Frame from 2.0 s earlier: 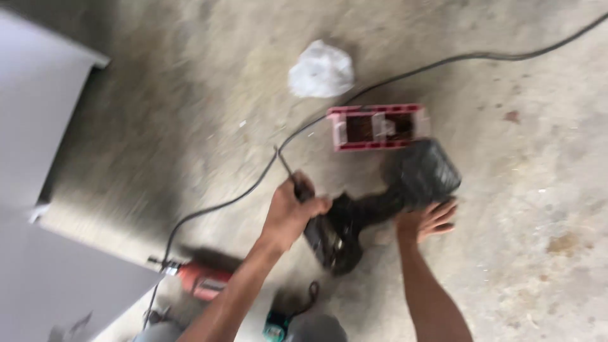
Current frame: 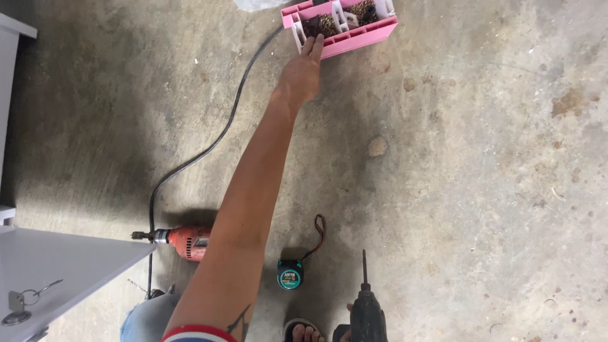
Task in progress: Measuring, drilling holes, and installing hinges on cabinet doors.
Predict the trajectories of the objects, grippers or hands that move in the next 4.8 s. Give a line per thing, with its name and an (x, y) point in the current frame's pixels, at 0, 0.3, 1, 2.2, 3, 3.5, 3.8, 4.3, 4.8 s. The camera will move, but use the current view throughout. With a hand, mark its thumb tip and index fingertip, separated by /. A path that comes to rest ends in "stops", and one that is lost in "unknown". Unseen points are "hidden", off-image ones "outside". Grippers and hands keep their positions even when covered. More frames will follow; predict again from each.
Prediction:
black cordless impact driver: hidden (381, 322) (381, 300) outside outside outside outside outside outside
pink screw box: (340, 23) (349, 96) (332, 187) (298, 245) stops
left hand: (303, 77)/(318, 34) (335, 162)/(342, 131) (327, 183)/(348, 169) (325, 221)/(319, 219) outside outside outside outside outside

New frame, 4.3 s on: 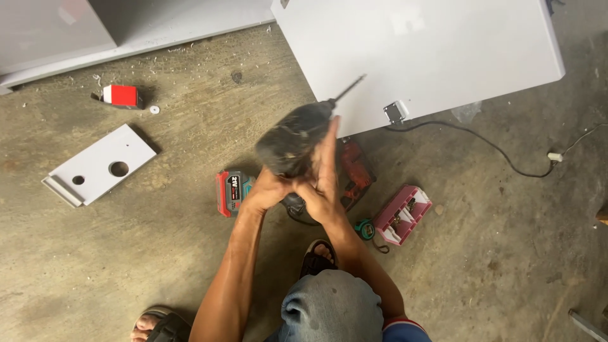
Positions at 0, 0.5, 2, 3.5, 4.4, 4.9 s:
black cordless impact driver: (295, 143) (272, 147) (298, 149) (327, 159) (333, 166) (334, 167)
small screw: (363, 76) (344, 76) (375, 95) hidden hidden hidden
left hand: (306, 183)/(303, 143) (295, 158)/(291, 143) (319, 159)/(318, 151) (331, 172)/(321, 171) (343, 181)/(341, 173) (344, 182)/(344, 173)
right hand: (299, 169)/(351, 125) (385, 112)/(403, 108) (386, 107)/(404, 105) (372, 108)/(379, 112) (376, 111)/(381, 115) (377, 109)/(382, 114)

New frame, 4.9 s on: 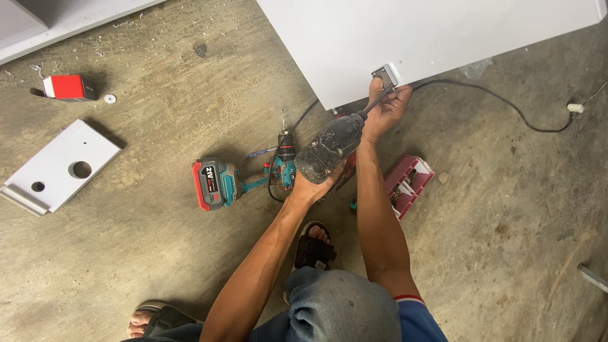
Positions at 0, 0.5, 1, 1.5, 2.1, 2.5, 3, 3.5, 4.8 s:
black cordless impact driver: (330, 149) (328, 150) (329, 150) (326, 144) (324, 146) (324, 146) (323, 146) (322, 144) (289, 143)
left hand: (341, 166)/(341, 156) (340, 166)/(340, 156) (340, 165)/(342, 156) (343, 157)/(338, 148) (344, 160)/(337, 150) (344, 160)/(340, 150) (345, 160)/(340, 148) (345, 157)/(338, 146) (319, 151)/(313, 128)
right hand: (378, 80)/(384, 86) (376, 81)/(384, 85) (376, 81)/(385, 82) (376, 83)/(387, 81) (375, 81)/(382, 89) (374, 83)/(383, 86) (374, 82)/(382, 83) (373, 82)/(381, 85) (362, 110)/(377, 93)

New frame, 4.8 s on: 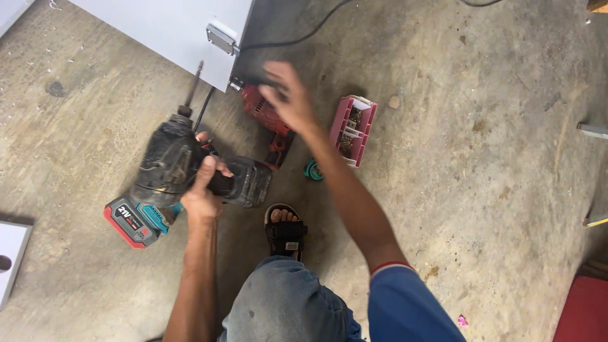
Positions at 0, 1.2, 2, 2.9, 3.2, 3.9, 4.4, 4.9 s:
black cordless impact driver: (179, 163) (120, 171) (118, 168) (143, 160) (143, 160) (166, 152) (119, 151) (150, 151)
left hand: (212, 157)/(203, 135) (158, 163)/(144, 143) (156, 159)/(141, 142) (178, 155)/(165, 140) (181, 154)/(168, 136) (199, 161)/(195, 139) (160, 157)/(154, 136) (188, 157)/(180, 138)
right hand: (261, 89)/(268, 64) (366, 125)/(368, 119) (366, 111)/(364, 105) (356, 115)/(359, 111) (356, 114)/(360, 109) (261, 101)/(253, 97) (363, 102)/(363, 113) (341, 140)/(347, 136)

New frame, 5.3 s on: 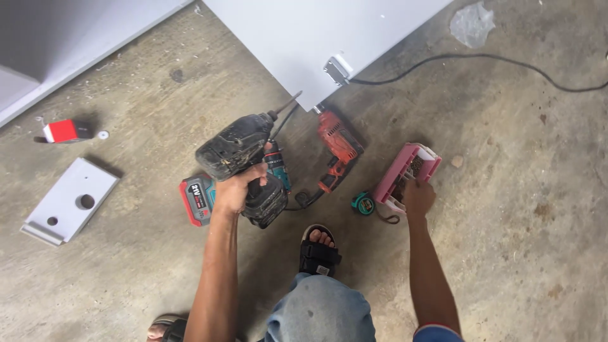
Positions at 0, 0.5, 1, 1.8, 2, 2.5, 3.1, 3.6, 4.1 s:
black cordless impact driver: (237, 152) (247, 158) (245, 157) (273, 154) (277, 153) (282, 140) (282, 135) stops
small screw: hidden (318, 100) (322, 100) (334, 85) (336, 85) (334, 69) hidden hidden hidden
left hand: (266, 168)/(267, 148) (269, 178)/(272, 154) (269, 175)/(273, 156) (295, 169)/(294, 167) (298, 167)/(296, 166) (304, 151)/(301, 149) (306, 149)/(306, 135) stops
right hand: (408, 181)/(405, 182) (321, 103)/(316, 100) (322, 104)/(320, 98) (367, 104)/(379, 90) (380, 69)/(375, 56) (373, 61)/(361, 62) (372, 61)/(363, 63) (370, 62)/(362, 67) (374, 63)/(367, 73)

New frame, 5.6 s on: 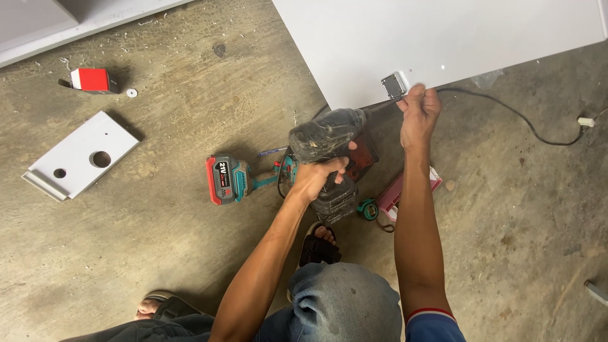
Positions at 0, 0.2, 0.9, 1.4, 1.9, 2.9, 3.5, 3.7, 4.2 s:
black cordless impact driver: (327, 139) (324, 140) (324, 140) (334, 147) (334, 146) (283, 135) (262, 128) (267, 129) (268, 129)
left hand: (347, 161)/(351, 147) (344, 163)/(348, 148) (344, 160)/(348, 145) (354, 163)/(354, 148) (356, 162)/(356, 150) (309, 152)/(312, 136) (288, 141)/(290, 124) (295, 143)/(297, 126) (295, 144)/(299, 130)
right hand: (420, 87)/(407, 90) (419, 87)/(405, 87) (416, 86)/(405, 95) (419, 84)/(406, 94) (421, 83)/(408, 96) (445, 134)/(448, 113) (398, 193)/(406, 197) (396, 192)/(410, 192) (399, 204)/(400, 200)

